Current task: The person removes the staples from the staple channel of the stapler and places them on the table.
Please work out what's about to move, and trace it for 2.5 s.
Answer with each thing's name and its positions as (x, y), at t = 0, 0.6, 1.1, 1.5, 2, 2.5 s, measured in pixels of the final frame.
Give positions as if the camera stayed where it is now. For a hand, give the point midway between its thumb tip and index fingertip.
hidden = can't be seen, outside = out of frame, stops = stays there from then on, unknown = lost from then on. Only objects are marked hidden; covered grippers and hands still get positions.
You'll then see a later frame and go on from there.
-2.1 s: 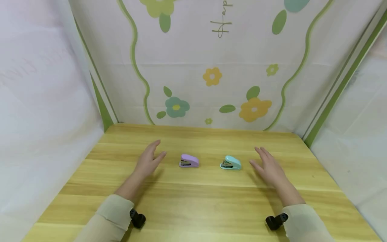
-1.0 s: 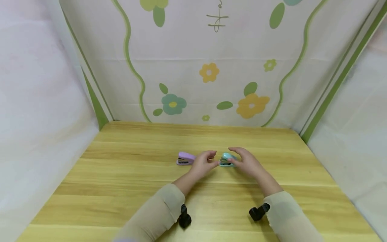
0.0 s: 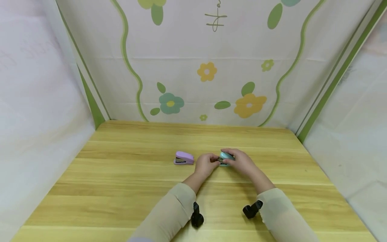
mint green stapler: (226, 159) (228, 160) (231, 160) (233, 160) stops
right hand: (223, 156) (228, 152) (238, 152) (244, 153) (249, 157) (254, 147)

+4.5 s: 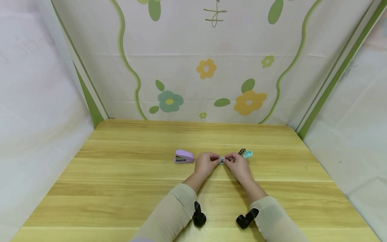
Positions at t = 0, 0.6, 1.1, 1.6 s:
silver staple strip: (222, 159) (222, 158) (225, 160) (240, 169)
right hand: (225, 160) (225, 157) (230, 161) (243, 170)

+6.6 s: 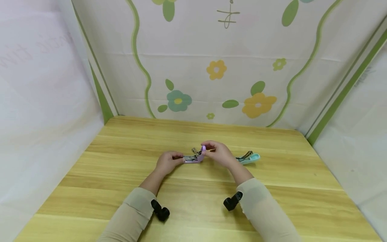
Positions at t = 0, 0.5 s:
right hand: (201, 149) (211, 153)

